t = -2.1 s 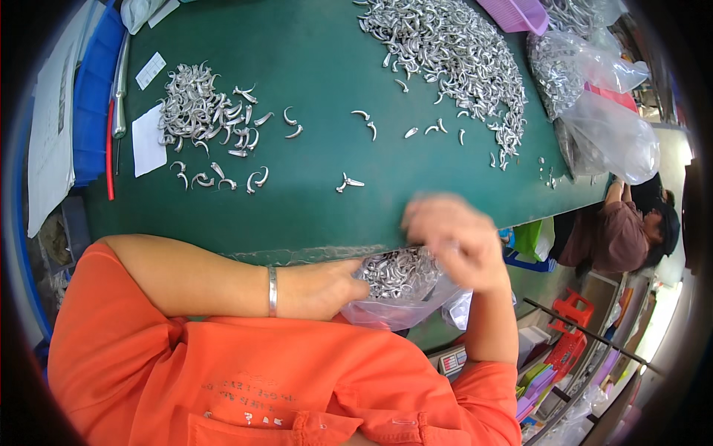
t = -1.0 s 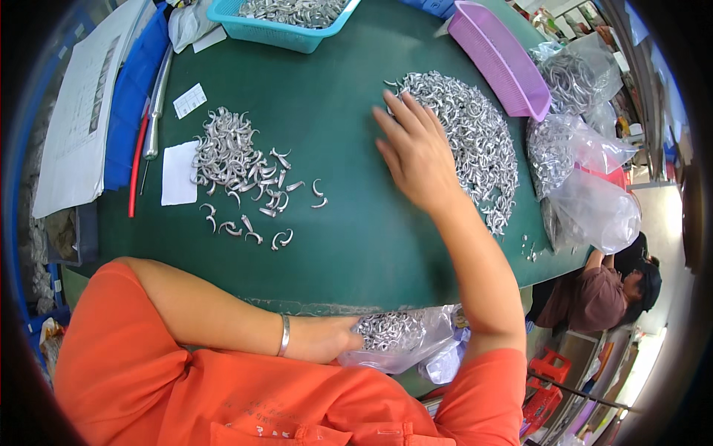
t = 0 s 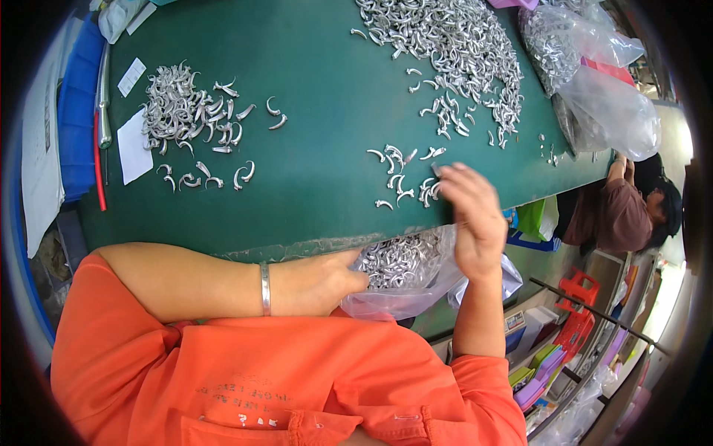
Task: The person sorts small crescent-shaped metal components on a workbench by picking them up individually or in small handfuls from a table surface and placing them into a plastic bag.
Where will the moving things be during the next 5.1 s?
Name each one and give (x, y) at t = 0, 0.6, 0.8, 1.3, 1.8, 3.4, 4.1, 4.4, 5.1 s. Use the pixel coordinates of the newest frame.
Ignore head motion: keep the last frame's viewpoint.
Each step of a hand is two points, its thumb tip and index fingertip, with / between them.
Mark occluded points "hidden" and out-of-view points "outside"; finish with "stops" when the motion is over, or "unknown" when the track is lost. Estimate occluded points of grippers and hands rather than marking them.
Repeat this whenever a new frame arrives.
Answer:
clear plastic bag of metal components: (401, 271) (398, 272) (397, 270) (391, 274) (385, 269) (381, 270) (383, 267) stops
single silver crescent component: hidden hidden hidden hidden hidden (406, 264) (414, 258) (392, 282) hidden
left hand: (341, 292)/(349, 288) (337, 294)/(342, 289) (338, 292)/(343, 287) (343, 299)/(349, 289) (331, 291)/(336, 282) (308, 294)/(310, 286) (316, 280)/(319, 273) (303, 272)/(313, 270) (313, 282)/(316, 277)
right hand: (464, 198)/(453, 175) (463, 207)/(458, 178) (457, 217)/(454, 188) (424, 220)/(422, 209) (393, 274)/(395, 262) (411, 259)/(410, 248) (423, 260)/(416, 247) (394, 274)/(397, 272) (372, 288)/(357, 272)

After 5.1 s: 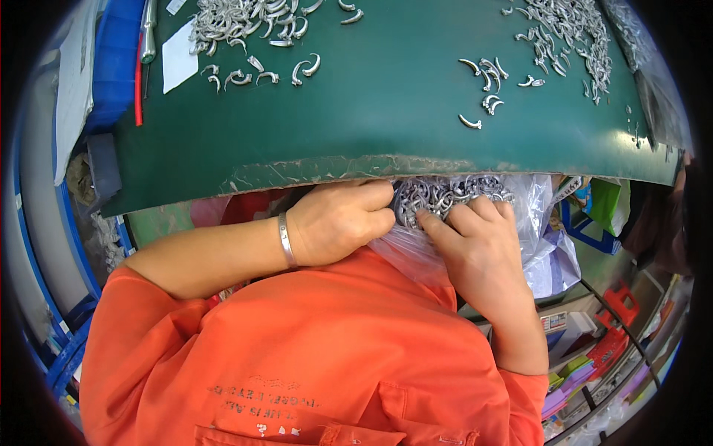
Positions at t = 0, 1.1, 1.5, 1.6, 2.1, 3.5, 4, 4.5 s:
clear plastic bag of metal components: (457, 212) (485, 218) (491, 216) (498, 217) (492, 233) (478, 236) stops
left hand: (374, 223)/(378, 218) (373, 250)/(382, 248) (377, 247)/(376, 247) (379, 248)/(377, 246) (415, 246)/(411, 237) (406, 244)/(403, 231) (408, 247)/(404, 233) (408, 250)/(403, 237)
right hand: (442, 241)/(428, 218) (425, 229)/(430, 228) (419, 231)/(425, 235) (423, 228)/(429, 225) outside (506, 101)/(508, 94) (497, 81)/(498, 67) (481, 47)/(476, 34)

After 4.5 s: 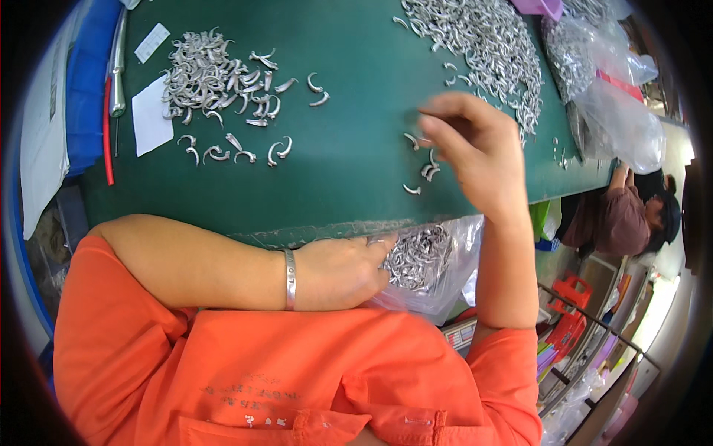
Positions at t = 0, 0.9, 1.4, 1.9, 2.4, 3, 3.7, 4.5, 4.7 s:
left hand: (364, 285)/(358, 274) (344, 275)/(346, 265) (336, 294)/(334, 282) (337, 293)/(340, 281) (340, 275)/(356, 265) (348, 269)/(348, 259) (348, 280)/(349, 264) (352, 283)/(349, 268) (350, 283)/(346, 269)
right hand: (422, 120)/(419, 106) (456, 295)/(459, 282) (478, 335)/(480, 324) (432, 294)/(426, 271) (446, 289)/(436, 260) (496, 184)/(487, 156) (498, 146)/(490, 115) (484, 98)/(470, 68) (487, 98)/(472, 68)

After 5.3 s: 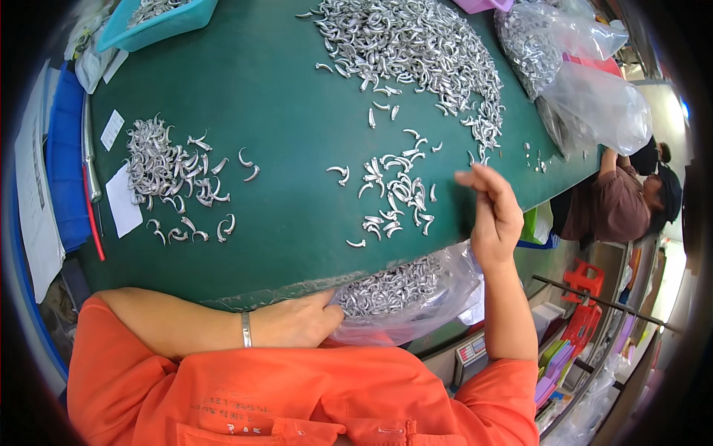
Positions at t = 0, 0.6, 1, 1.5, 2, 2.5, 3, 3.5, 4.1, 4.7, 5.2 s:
clear plastic bag of metal components: (401, 295) (391, 299) (399, 295) (390, 310) (404, 295) (402, 294) (395, 294) (398, 293) (398, 298) (401, 299) (391, 294)
second handful of silver crescent components: (397, 190) (397, 190) (397, 190) (369, 279) hidden hidden hidden hidden hidden hidden hidden
third handful of silver crescent components: hidden hidden hidden hidden hidden (408, 181) (415, 198) (393, 204) stops
left hand: (326, 329)/(322, 317) (329, 333)/(322, 315) (327, 333)/(322, 314) (330, 329)/(327, 310) (336, 327)/(334, 313) (328, 327)/(328, 314) (323, 332)/(323, 314) (325, 333)/(325, 313) (328, 331)/(327, 315) (340, 329)/(337, 317) (332, 324)/(328, 314)
right hand: (477, 192)/(467, 161) (439, 259)/(409, 248) (433, 146)/(412, 125) (376, 279)/(358, 277) (311, 70)/(308, 39) (428, 187)/(412, 158) (446, 234)/(437, 208) (407, 161)/(403, 150) (417, 190)/(412, 174) (373, 186)/(366, 173) (329, 131)/(309, 111)

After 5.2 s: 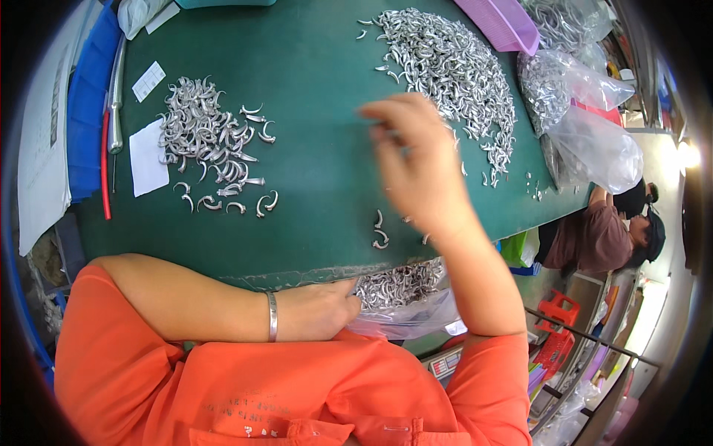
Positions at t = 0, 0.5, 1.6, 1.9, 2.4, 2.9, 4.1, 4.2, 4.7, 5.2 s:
clear plastic bag of metal components: (401, 295) (409, 296) (399, 290) (365, 297) (387, 288) (387, 287) (403, 294) stops
left hand: (341, 318)/(337, 308) (337, 321)/(338, 309) (329, 315)/(333, 298) (320, 305)/(331, 295) (322, 307)/(335, 297) (324, 300)/(334, 289) (334, 315)/(338, 303) stops
right hand: (385, 135)/(373, 114) (488, 233)/(477, 204) (423, 180)/(426, 170) (257, 165)/(255, 158) (372, 199)/(372, 177) (387, 215)/(382, 191) (452, 257)/(450, 243) (447, 262)/(444, 246) (443, 264)/(437, 242) (451, 259)/(442, 236)

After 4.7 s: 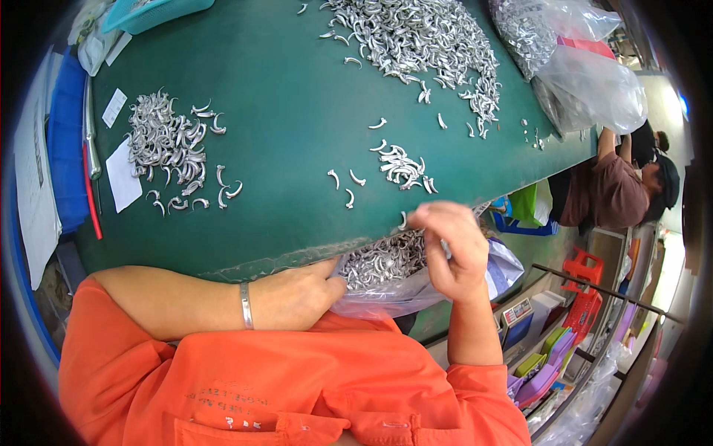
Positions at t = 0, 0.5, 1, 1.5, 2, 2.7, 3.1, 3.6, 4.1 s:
clear plastic bag of metal components: (390, 271) (392, 269) (393, 271) (392, 272) (392, 282) (408, 268) (396, 268) (383, 288) (399, 268)
third handful of silver crescent components: (401, 167) (399, 168) (383, 165) (364, 197) hidden hidden hidden hidden hidden
fourth handful of silver crescent components: hidden hidden hidden hidden hidden (376, 127) (391, 145) (391, 145) (403, 168)
left hand: (325, 298)/(327, 286) (325, 299)/(325, 288) (320, 303)/(326, 288) (328, 305)/(328, 290) (332, 307)/(333, 288) (339, 308)/(334, 295) (330, 306)/(331, 288) (333, 301)/(332, 290) (325, 301)/(331, 289)
right hand: (432, 228)/(415, 204) (441, 221)/(421, 196) (436, 212)/(410, 185) (430, 200)/(402, 181) (361, 235)/(338, 230) (412, 111)/(393, 91) (435, 179)/(425, 160) (316, 188)/(299, 168) (456, 177)/(439, 141)

